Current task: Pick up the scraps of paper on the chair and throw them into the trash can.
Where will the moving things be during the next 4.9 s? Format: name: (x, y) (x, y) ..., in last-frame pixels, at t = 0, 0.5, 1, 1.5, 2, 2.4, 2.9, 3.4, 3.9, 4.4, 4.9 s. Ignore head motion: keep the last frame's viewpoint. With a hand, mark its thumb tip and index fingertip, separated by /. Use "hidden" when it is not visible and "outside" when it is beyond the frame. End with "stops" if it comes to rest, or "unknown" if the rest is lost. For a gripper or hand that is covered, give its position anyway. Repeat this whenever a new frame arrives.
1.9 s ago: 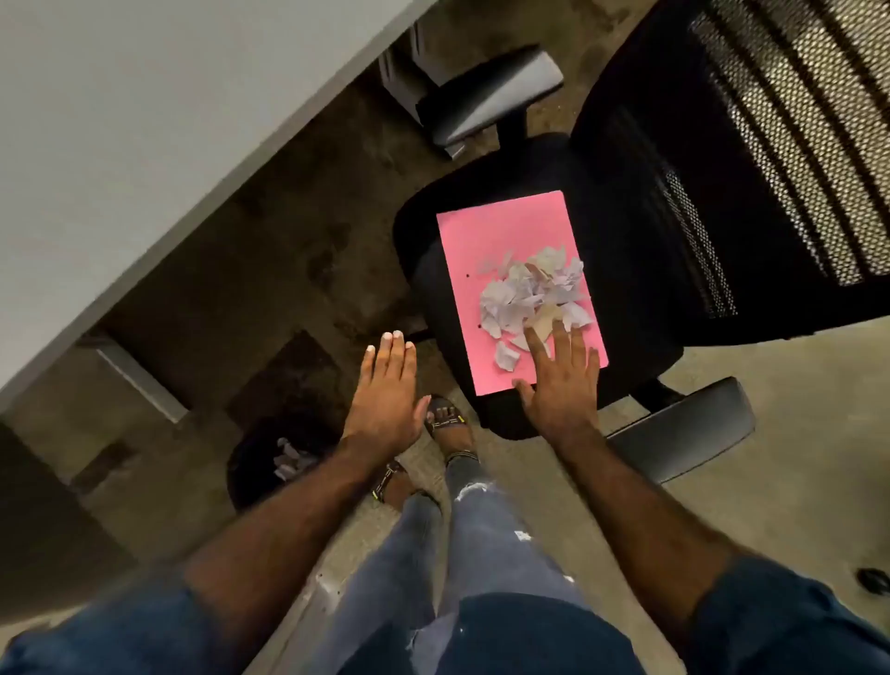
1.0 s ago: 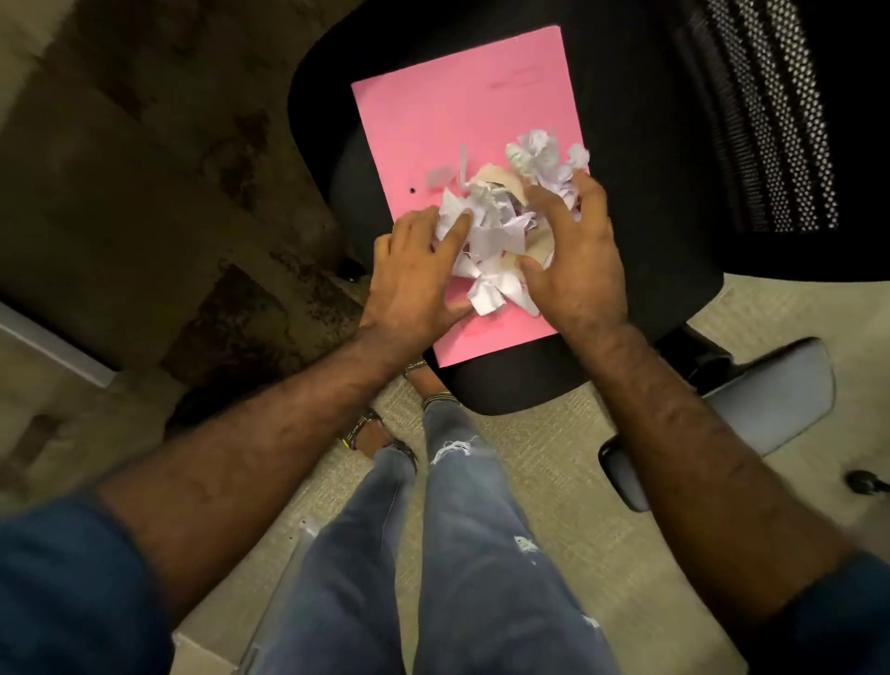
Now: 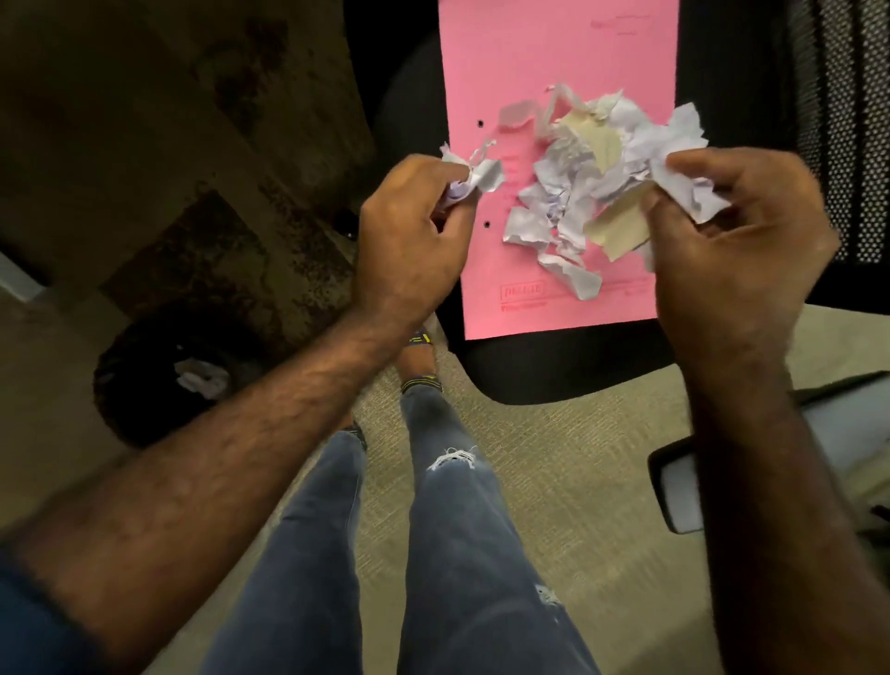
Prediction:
small crumpled white paper scraps: (473, 174) (238, 266) (92, 436) (74, 487) hidden hidden hidden hidden hidden hidden hidden
bunch of white and cream paper scraps: (661, 195) (344, 261) (104, 419) (83, 459) hidden hidden hidden hidden hidden hidden hidden
small crumpled white paper scraps: hidden hidden hidden hidden hidden hidden (539, 205) (539, 205) (539, 205) (554, 217) (527, 237)
white paper scraps with a long strip: (567, 267) (567, 267) (567, 267) (567, 267) (567, 267) (567, 267) (567, 267) (567, 267) (567, 267) (575, 249) (571, 251)
left hand: (457, 187)/(456, 194) (252, 281)/(256, 278) (126, 432)/(123, 428) (106, 481)/(105, 477) (131, 465)/(102, 452) (170, 414)/(142, 397) (287, 321)/(259, 284) (484, 277)/(471, 228) (547, 266)/(555, 155) (552, 229)/(545, 213) (509, 249)/(507, 236)
right hand: (662, 181)/(680, 157) (364, 246)/(368, 222) (140, 396)/(121, 388) (90, 443)/(86, 428) (111, 428)/(115, 391) (161, 383)/(173, 331) (237, 271)/(264, 209) (452, 178)/(510, 120) (545, 272)/(611, 176) (557, 245)/(584, 201) (572, 230)/(580, 225)

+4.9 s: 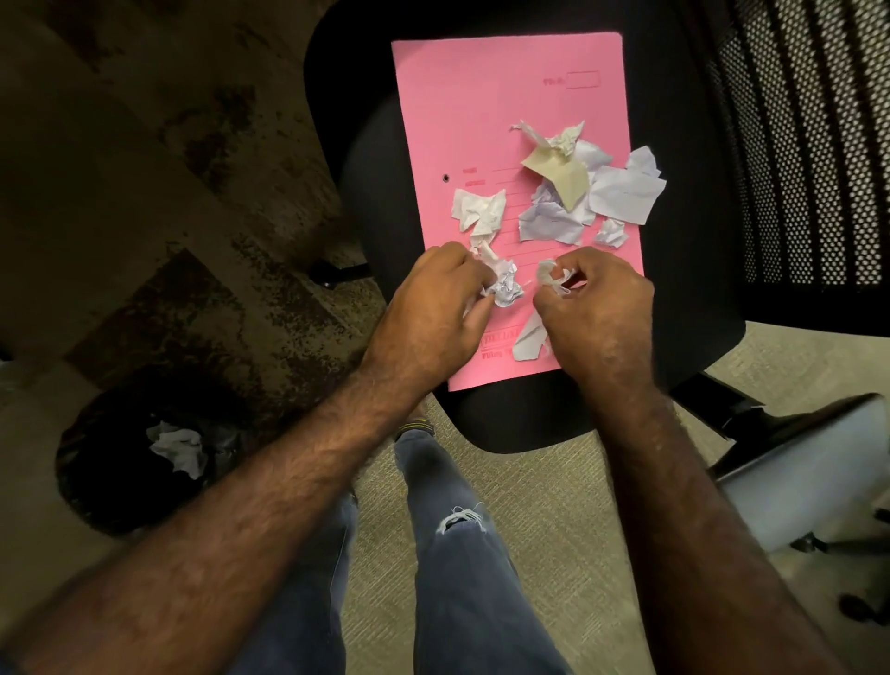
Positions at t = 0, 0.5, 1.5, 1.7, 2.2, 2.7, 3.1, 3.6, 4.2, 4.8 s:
small crumpled white paper scraps: (502, 281) (444, 317) (122, 500) (100, 513) (77, 529) hidden hidden hidden hidden hidden
white paper scraps with a long strip: (548, 292) (495, 274) (116, 461) (91, 488) (52, 509) hidden hidden hidden hidden hidden
small wrinkled white paper scrap: (478, 212) (478, 212) (478, 212) (478, 212) (478, 212) (478, 212) (478, 212) (478, 212) (478, 212) (494, 233)
bunch of large white paper scraps: (622, 193) (622, 193) (622, 193) (622, 193) (622, 193) (622, 193) (622, 193) (622, 193) (622, 193) (585, 207)
left hand: (485, 296)/(482, 282) (422, 333)/(422, 324) (101, 528)/(98, 516) (74, 545)/(77, 533) (64, 551)/(42, 538) (94, 507)/(58, 485) (150, 398)/(112, 372) (359, 275)/(319, 230) (507, 271)/(487, 188) (479, 252)/(479, 232)
right hand: (546, 273)/(553, 267) (492, 262)/(494, 252) (93, 471)/(86, 467) (64, 498)/(56, 493) (27, 522)/(33, 484) (91, 455)/(81, 440) (178, 335)/(158, 306) (391, 226)/(373, 173) (562, 240)/(612, 162) (529, 229)/(598, 168)

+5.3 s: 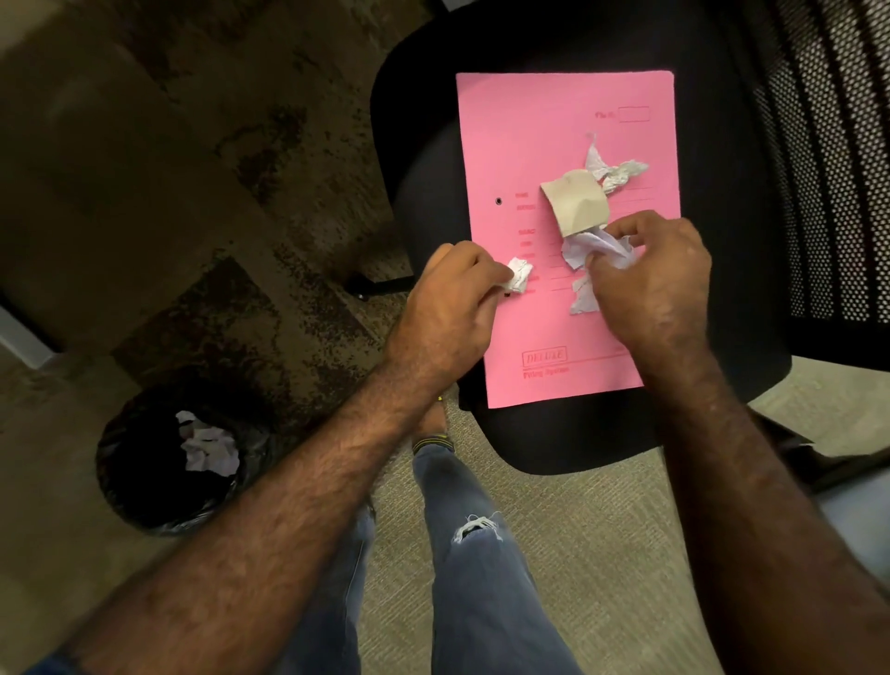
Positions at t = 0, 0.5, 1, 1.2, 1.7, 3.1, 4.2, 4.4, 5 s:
small wrinkled white paper scrap: (516, 276) (469, 288) (362, 304) (299, 318) (110, 436) hidden hidden hidden hidden
bunch of large white paper scraps: (599, 252) (557, 252) (472, 236) (386, 253) (171, 382) hidden hidden hidden hidden
cream paper scrap with small white wad: (576, 203) (576, 203) (576, 203) (576, 203) (576, 203) (576, 203) (576, 203) (576, 203) (521, 225)
left hand: (491, 290)/(495, 279) (430, 305)/(436, 297) (326, 330)/(330, 315) (260, 347)/(264, 333) (82, 470)/(77, 457) (92, 475)/(89, 462) (453, 257)/(441, 217) (525, 260)/(498, 182) (506, 224)/(516, 202)
right hand: (594, 242)/(612, 229) (558, 252)/(568, 247) (448, 246)/(452, 244) (348, 278)/(346, 271) (114, 420)/(118, 408) (91, 452)/(91, 417) (478, 162)/(486, 127) (563, 149)/(571, 125) (594, 194)/(591, 165)

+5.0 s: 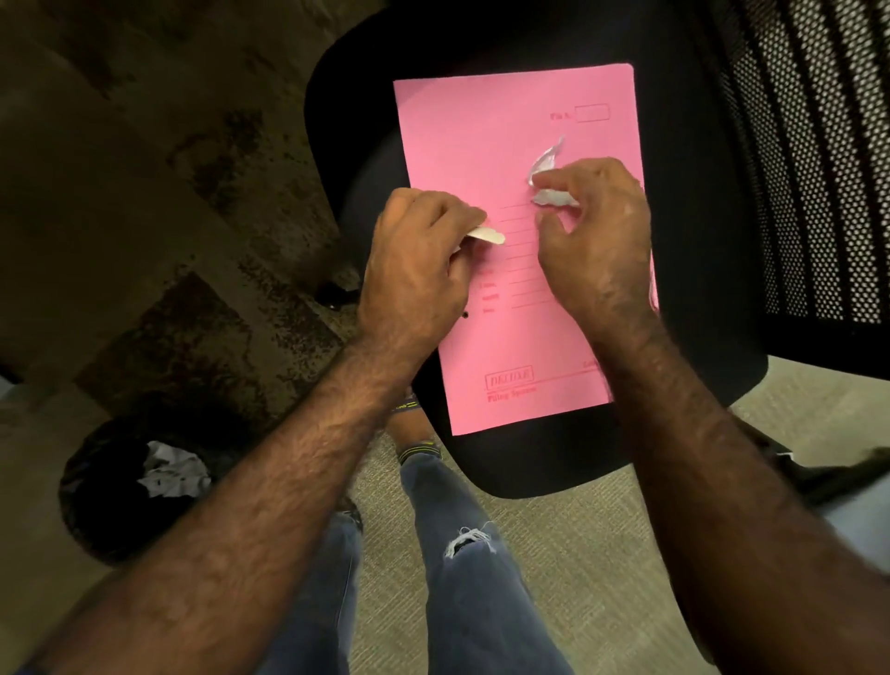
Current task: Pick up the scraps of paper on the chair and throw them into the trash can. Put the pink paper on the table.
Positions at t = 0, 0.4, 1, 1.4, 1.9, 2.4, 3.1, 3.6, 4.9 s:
pink paper folder: (530, 239) (530, 239) (530, 239) (530, 239) (530, 239) (530, 239) (530, 239) (530, 239) (467, 290)
cream paper scrap with small white wad: (481, 237) (400, 254) (88, 395) outside outside hidden hidden hidden hidden
twisted white paper scrap: (549, 181) (463, 205) (85, 364) outside outside hidden hidden hidden hidden
left hand: (458, 244)/(468, 219) (376, 267)/(383, 242) (82, 422)/(73, 389) outside outside (42, 588)/(17, 580) (178, 410)/(151, 390) (351, 328)/(323, 299) (320, 325)/(327, 265)
right hand: (551, 205)/(547, 174) (469, 212)/(466, 200) (108, 376)/(94, 367) (9, 517)/outside outside (45, 576)/(36, 558) (192, 406)/(197, 384) (381, 306)/(384, 279) (585, 308)/(616, 253)

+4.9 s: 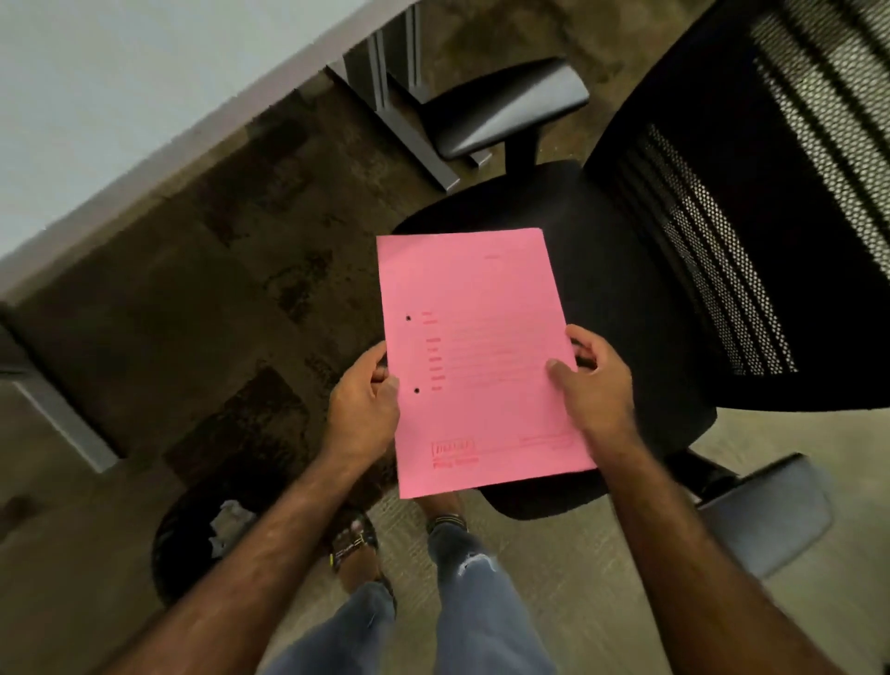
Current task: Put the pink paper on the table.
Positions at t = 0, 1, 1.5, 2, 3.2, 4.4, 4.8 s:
pink paper folder: (481, 358) (341, 274) (51, 189) outside outside outside outside
left hand: (392, 375)/(396, 339) (28, 374)/outside outside outside outside outside outside
right hand: (555, 362)/(572, 328) (526, 240)/(547, 139) (204, 53)/outside outside outside outside outside

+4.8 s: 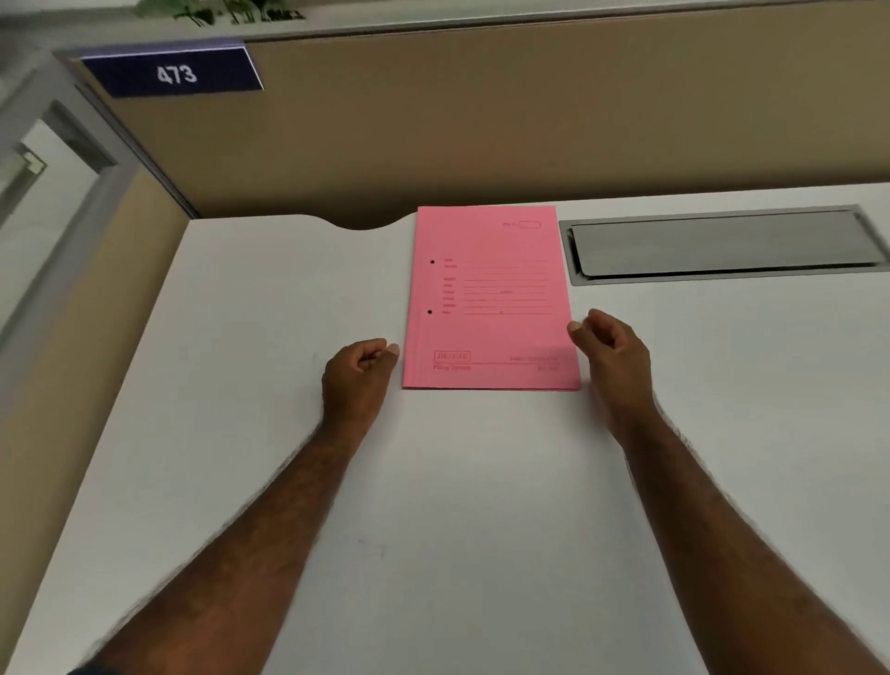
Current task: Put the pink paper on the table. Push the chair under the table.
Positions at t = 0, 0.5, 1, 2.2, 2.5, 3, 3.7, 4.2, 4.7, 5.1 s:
left hand: (394, 350)/(386, 347) (408, 514)/(387, 490) outside/(447, 668) outside outside unknown
right hand: (573, 324)/(591, 311) (556, 515)/(581, 465) outside/(611, 672) outside outside unknown

